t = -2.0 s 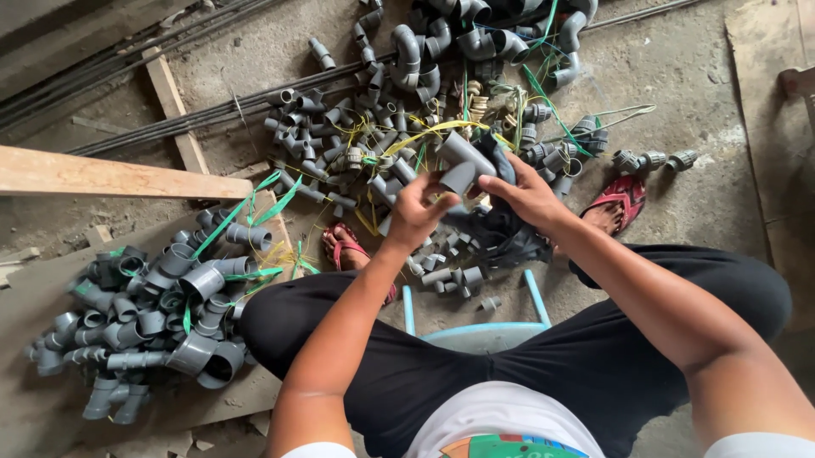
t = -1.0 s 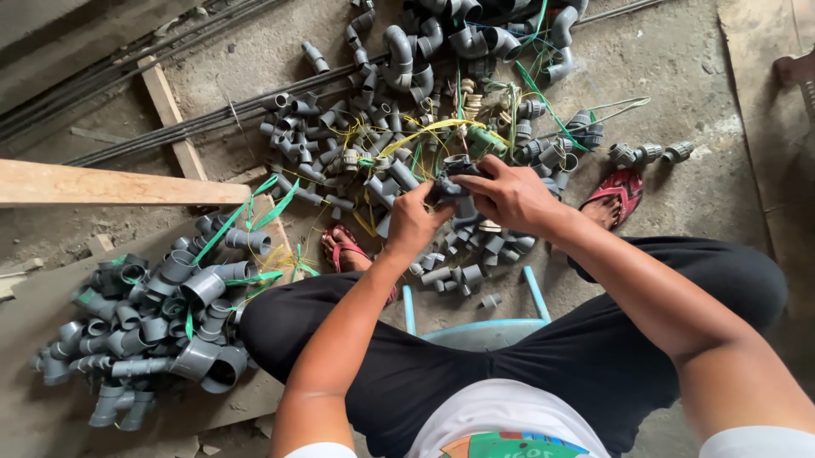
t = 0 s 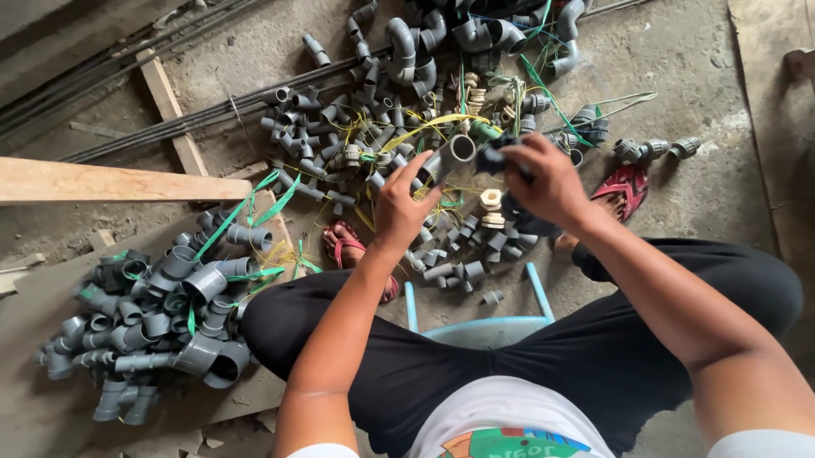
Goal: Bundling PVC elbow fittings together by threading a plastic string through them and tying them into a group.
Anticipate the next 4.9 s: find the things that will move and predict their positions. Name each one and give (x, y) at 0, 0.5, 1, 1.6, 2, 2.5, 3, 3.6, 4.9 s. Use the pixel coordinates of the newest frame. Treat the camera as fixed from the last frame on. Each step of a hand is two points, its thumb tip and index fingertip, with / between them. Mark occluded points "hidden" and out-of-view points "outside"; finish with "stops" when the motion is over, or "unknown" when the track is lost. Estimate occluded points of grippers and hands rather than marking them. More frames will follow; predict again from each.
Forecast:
gray PVC tee fitting: (450, 158) (457, 173) (452, 181) (454, 160) (448, 175) (449, 170) (458, 168) (445, 179) (457, 177)
dark blue-gray cloth rag: (517, 191) (507, 189) (505, 209) (503, 190) (488, 205) (500, 215) (504, 211) (479, 205) (503, 213)
left hand: (440, 189)/(428, 154) (457, 195)/(445, 162) (454, 205)/(450, 175) (416, 163)/(445, 191) (444, 164)/(438, 193) (444, 192)/(441, 198) (448, 199)/(443, 194) (441, 182)/(450, 208) (451, 212)/(444, 207)
right hand: (509, 170)/(500, 155) (489, 173)/(477, 155) (474, 186)/(479, 138) (481, 176)/(489, 134) (475, 202)/(475, 189) (491, 176)/(500, 165) (497, 167)/(501, 154) (487, 186)/(476, 171) (497, 176)/(504, 146)

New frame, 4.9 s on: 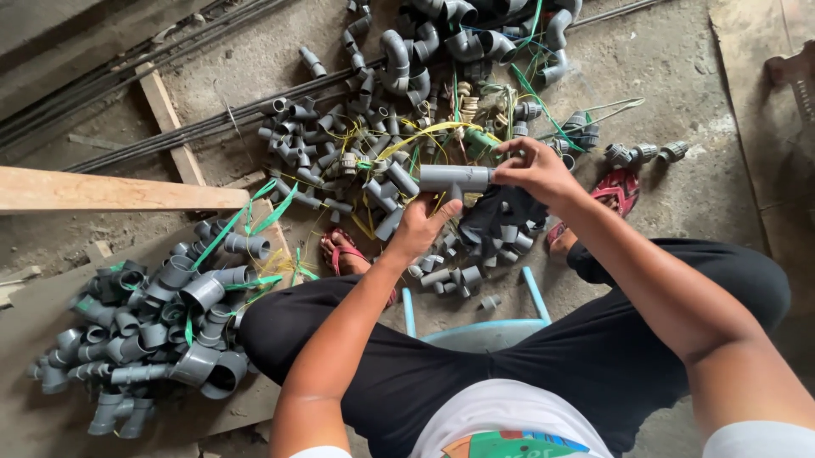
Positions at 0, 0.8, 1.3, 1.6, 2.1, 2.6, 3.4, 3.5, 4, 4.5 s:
gray PVC tee fitting: (453, 179) (441, 172) (450, 177) (457, 182) (447, 167) (441, 171) (452, 178) (453, 179) (456, 181) (421, 161)
dark blue-gray cloth rag: (499, 214) (490, 186) (494, 212) (514, 223) (482, 177) (490, 187) (502, 221) (506, 226) (509, 220) (530, 165)
left hand: (448, 214)/(441, 209) (439, 179)/(445, 203) (458, 202)/(451, 189) (466, 206)/(451, 188) (432, 176)/(454, 195) (441, 179)/(440, 204) (456, 204)/(447, 190) (455, 205)/(444, 191) (468, 202)/(448, 192) (437, 186)/(413, 192)
right hand: (493, 177)/(499, 148) (482, 182)/(482, 161) (492, 180)/(489, 165) (498, 174)/(496, 169) (475, 188)/(481, 144) (488, 182)/(480, 164) (490, 185)/(486, 177) (492, 186)/(489, 182) (500, 176)/(498, 178) (548, 131)/(548, 130)

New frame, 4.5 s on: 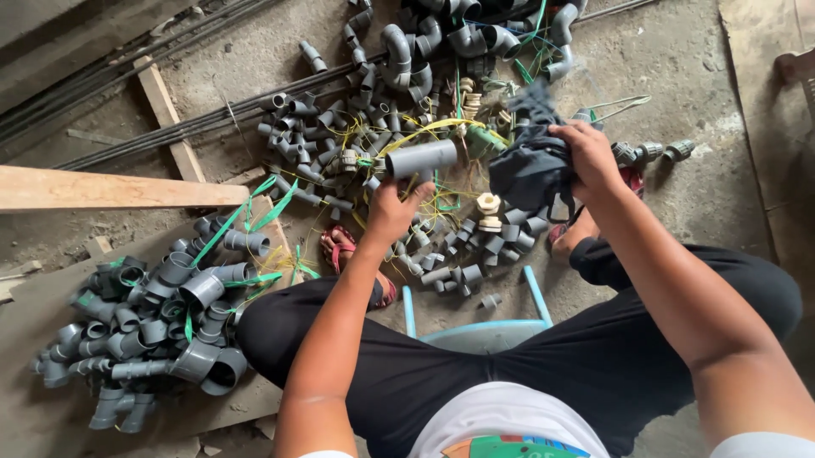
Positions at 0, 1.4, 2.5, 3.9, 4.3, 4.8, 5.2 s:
gray PVC tee fitting: (422, 159) (452, 172) (438, 160) (462, 203) (514, 145) (510, 146) (495, 170)
dark blue-gray cloth rag: (534, 163) (485, 181) (495, 171) (567, 185) (540, 179) stops
left hand: (438, 184)/(414, 190) (469, 203)/(461, 199) (440, 197)/(435, 195) (457, 223)/(452, 195) (440, 184)/(425, 168) (438, 181)/(438, 181) (448, 188)/(449, 189)
right hand: (552, 128)/(552, 127) (467, 158)/(473, 132) (490, 157)/(479, 163) (507, 214)/(494, 163) (507, 169)/(512, 149) (521, 146)/(543, 115) (510, 160)/(530, 142)

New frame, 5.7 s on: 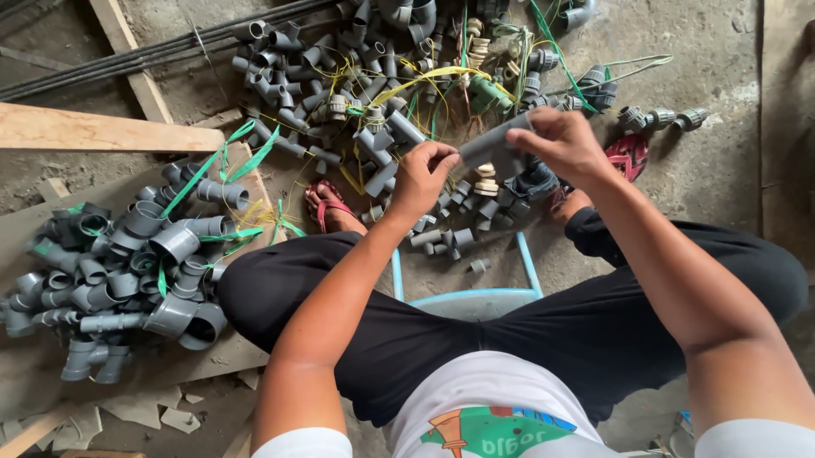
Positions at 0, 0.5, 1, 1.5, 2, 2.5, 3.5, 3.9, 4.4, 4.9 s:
gray PVC tee fitting: (497, 144) (488, 160) (490, 159) (472, 174) (423, 165) hidden hidden hidden hidden hidden
bunch of gray PVC tees on yellow string: (385, 145) (385, 145) (385, 145) (385, 145) (385, 145) (384, 142) (300, 109) (344, 131) (343, 125) (346, 123)
left hand: (456, 156)/(454, 154) (454, 172)/(460, 170) (454, 167)/(458, 165) (461, 194)/(456, 170) (448, 187)/(443, 154) (433, 125)/(431, 139) (248, 102)/(277, 96) (321, 94)/(335, 102) (386, 129)/(383, 137) (387, 127)/(377, 144)
right hand: (505, 138)/(514, 148) (497, 159)/(496, 162) (494, 156)/(494, 153) (489, 158)/(492, 164) (493, 143)/(492, 152) (623, 40)/(612, 60) (549, 67)/(544, 69) (531, 81)/(524, 84) (528, 131)/(516, 130) (506, 167)/(501, 160)

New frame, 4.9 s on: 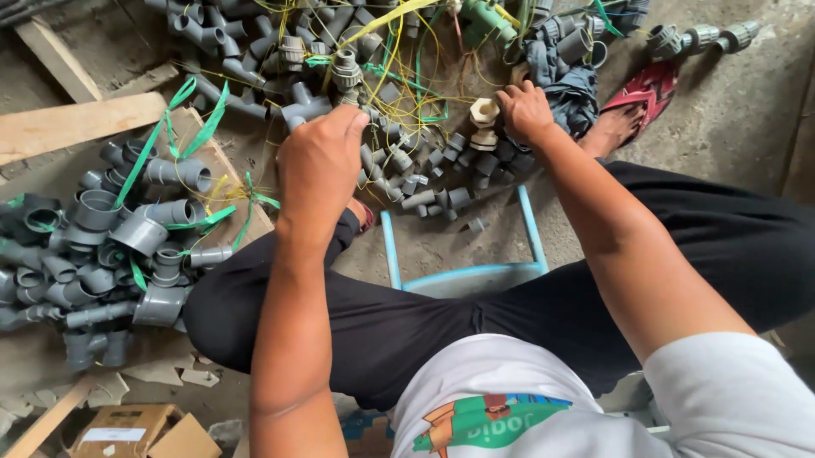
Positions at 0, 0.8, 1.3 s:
bunch of gray PVC tees on yellow string: (306, 108) (288, 131) (270, 166)
left hand: (359, 116)/(349, 139) (367, 122)/(368, 136) (355, 139)/(361, 139)
right hand: (507, 112)/(501, 102) (505, 118)/(512, 91) (403, 114)/(416, 28)

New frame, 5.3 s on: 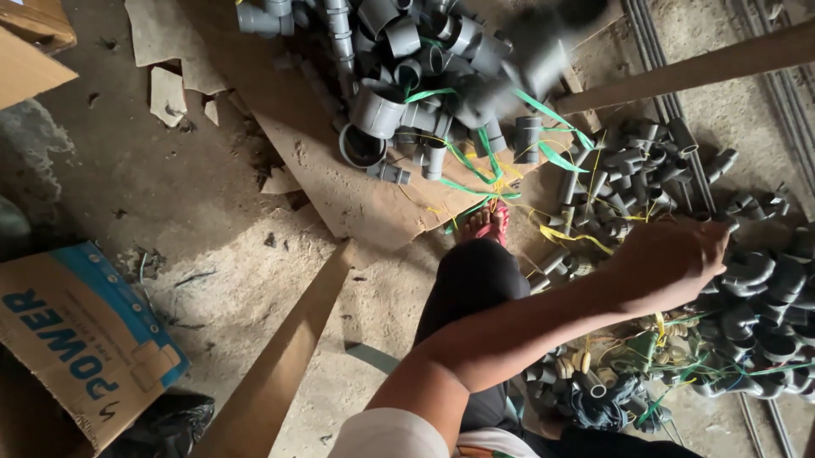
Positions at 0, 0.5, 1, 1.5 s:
left hand: (724, 257)/(695, 258) (676, 266)/(665, 280) (668, 284)/(654, 270) (665, 386)/(658, 349)

